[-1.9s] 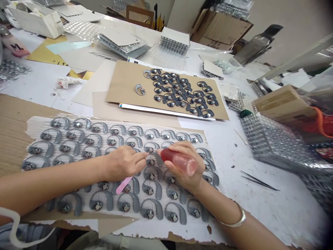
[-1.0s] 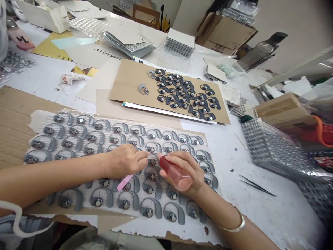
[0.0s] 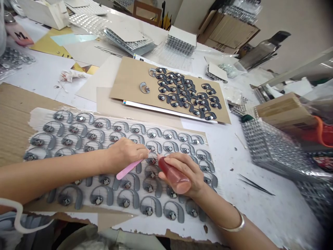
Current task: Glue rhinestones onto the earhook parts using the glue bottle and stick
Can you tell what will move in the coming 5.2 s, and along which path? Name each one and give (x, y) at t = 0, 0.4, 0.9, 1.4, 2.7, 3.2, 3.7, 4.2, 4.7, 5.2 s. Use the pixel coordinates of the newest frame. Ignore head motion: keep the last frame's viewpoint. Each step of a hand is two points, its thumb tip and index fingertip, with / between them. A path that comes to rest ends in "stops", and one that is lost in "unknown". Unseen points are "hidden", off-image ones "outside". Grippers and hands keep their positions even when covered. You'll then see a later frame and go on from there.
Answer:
red glue bottle: (174, 175) (174, 175) (173, 176) (175, 174) (173, 172) (171, 172) (193, 155) (248, 137) (270, 119) (185, 118)
pink stick: (130, 168) (130, 164) (130, 162) (130, 161) (131, 150) (130, 149) (128, 150) (103, 105) (135, 140) (140, 163)
left hand: (144, 155)/(143, 157) (145, 156)/(144, 156) (143, 155)/(145, 156) (143, 154)/(146, 156) (145, 150)/(145, 150) (145, 150)/(145, 150) (146, 152)/(145, 151) (132, 113)/(126, 113) (149, 140)/(148, 137) (152, 144)/(151, 146)
right hand: (161, 173)/(163, 160) (160, 174)/(164, 161) (159, 175)/(163, 160) (162, 173)/(166, 159) (160, 173)/(164, 158) (158, 173)/(162, 157) (183, 159)/(185, 146) (261, 121)/(241, 125) (279, 101)/(260, 113) (174, 113)/(176, 118)

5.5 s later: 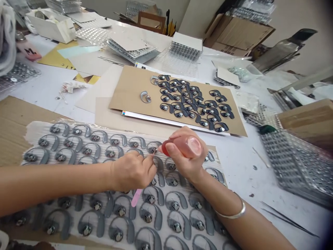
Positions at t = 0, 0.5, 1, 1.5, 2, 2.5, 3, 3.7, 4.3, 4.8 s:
red glue bottle: (181, 147) (176, 148) (176, 148) (178, 147) (178, 148) (183, 148) (180, 148) (182, 149) (183, 151) (181, 153)
pink stick: (139, 192) (139, 193) (138, 193) (137, 192) (137, 191) (137, 191) (137, 191) (137, 189) (135, 178) (134, 170)
left hand: (151, 166)/(149, 166) (151, 167)/(150, 167) (152, 165)/(148, 167) (151, 164)/(150, 165) (152, 165)/(149, 165) (152, 165)/(149, 165) (152, 164)/(149, 165) (152, 163)/(147, 167) (147, 158)/(148, 161) (146, 157)/(150, 159)
right hand: (166, 143)/(171, 141) (161, 145)/(167, 148) (161, 145)/(166, 148) (162, 144)/(168, 148) (163, 144)/(169, 147) (167, 144)/(172, 147) (166, 144)/(170, 147) (166, 144)/(171, 148) (165, 147)/(171, 150) (164, 149)/(170, 151)

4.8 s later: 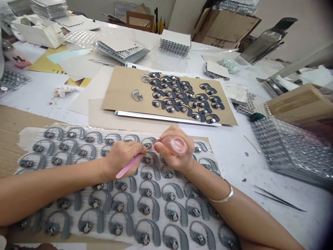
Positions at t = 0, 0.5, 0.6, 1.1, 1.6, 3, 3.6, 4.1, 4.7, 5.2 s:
red glue bottle: (172, 145) (172, 144) (173, 144) (171, 144) (170, 146) (243, 131) (293, 232) (317, 248) outside outside
pink stick: (130, 165) (129, 163) (129, 163) (129, 161) (129, 155) (95, 105) outside (18, 153) (54, 171) (86, 175)
left hand: (141, 153)/(144, 154) (143, 152)/(144, 152) (143, 152)/(144, 152) (142, 151)/(143, 152) (143, 149)/(143, 151) (123, 111)/(117, 110) (42, 137)/(36, 133) unknown
right hand: (156, 142)/(161, 144) (156, 142)/(161, 144) (157, 142)/(162, 144) (156, 142)/(161, 144) (154, 143)/(158, 144) (260, 113)/(247, 128) (296, 212)/(284, 220) outside/(306, 228) (318, 247)/(288, 236) (314, 240)/(290, 239)

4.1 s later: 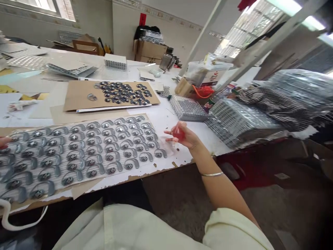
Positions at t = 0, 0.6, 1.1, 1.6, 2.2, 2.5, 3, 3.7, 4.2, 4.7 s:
red glue bottle: (179, 133) (176, 137) (175, 136) (164, 110) (130, 103) (130, 105) (125, 111) stops
pink stick: (7, 135) (42, 138) (66, 139) (103, 137) (106, 141) stops
right hand: (179, 124)/(178, 129) (173, 129)/(172, 134) (174, 128)/(173, 135) (163, 102)/(162, 112) (126, 98)/(129, 105) (127, 99)/(129, 106) (118, 110)/(121, 112) stops

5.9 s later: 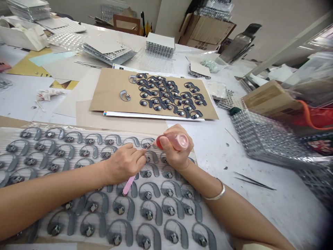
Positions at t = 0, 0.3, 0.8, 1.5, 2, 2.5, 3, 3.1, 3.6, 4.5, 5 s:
red glue bottle: (173, 142) (171, 141) (171, 143) (171, 147) (172, 146) (171, 147) (170, 147) (170, 146) (170, 147) (212, 120) (179, 157)
pink stick: (131, 181) (131, 180) (130, 180) (132, 160) (129, 156) (128, 151) (128, 150) (127, 150) (127, 148) (120, 151) (126, 199)
left hand: (145, 156)/(141, 160) (145, 156)/(140, 160) (144, 155)/(140, 161) (143, 151)/(143, 154) (143, 151)/(143, 151) (143, 149)/(143, 150) (142, 149)/(142, 150) (142, 149)/(142, 149) (142, 149)/(142, 149) (138, 149)/(137, 148) (145, 170)/(138, 177)
right hand: (162, 137)/(166, 141) (160, 137)/(164, 140) (158, 138)/(163, 141) (156, 144)/(161, 145) (157, 143)/(162, 145) (157, 144)/(162, 145) (157, 144)/(162, 145) (157, 143)/(162, 145) (157, 143)/(161, 145) (220, 103)/(213, 114) (166, 153)/(168, 149)

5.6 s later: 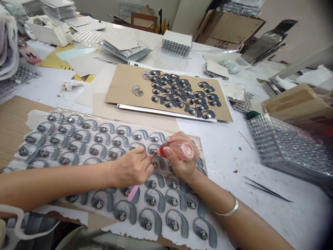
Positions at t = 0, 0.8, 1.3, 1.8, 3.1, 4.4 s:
red glue bottle: (177, 151) (179, 151) (179, 152) (180, 153) (183, 154) (184, 159)
pink stick: (135, 190) (135, 189) (135, 189) (135, 189) (135, 188) (137, 159)
left hand: (154, 163)/(147, 168) (155, 162)/(147, 167) (154, 161)/(146, 168) (154, 160)/(146, 168) (154, 161)/(145, 167) (151, 155)/(150, 157)
right hand: (164, 147)/(168, 143) (166, 147)/(170, 143) (166, 147)/(170, 145) (166, 148)/(170, 149) (169, 150)/(173, 146) (170, 155)/(174, 152)

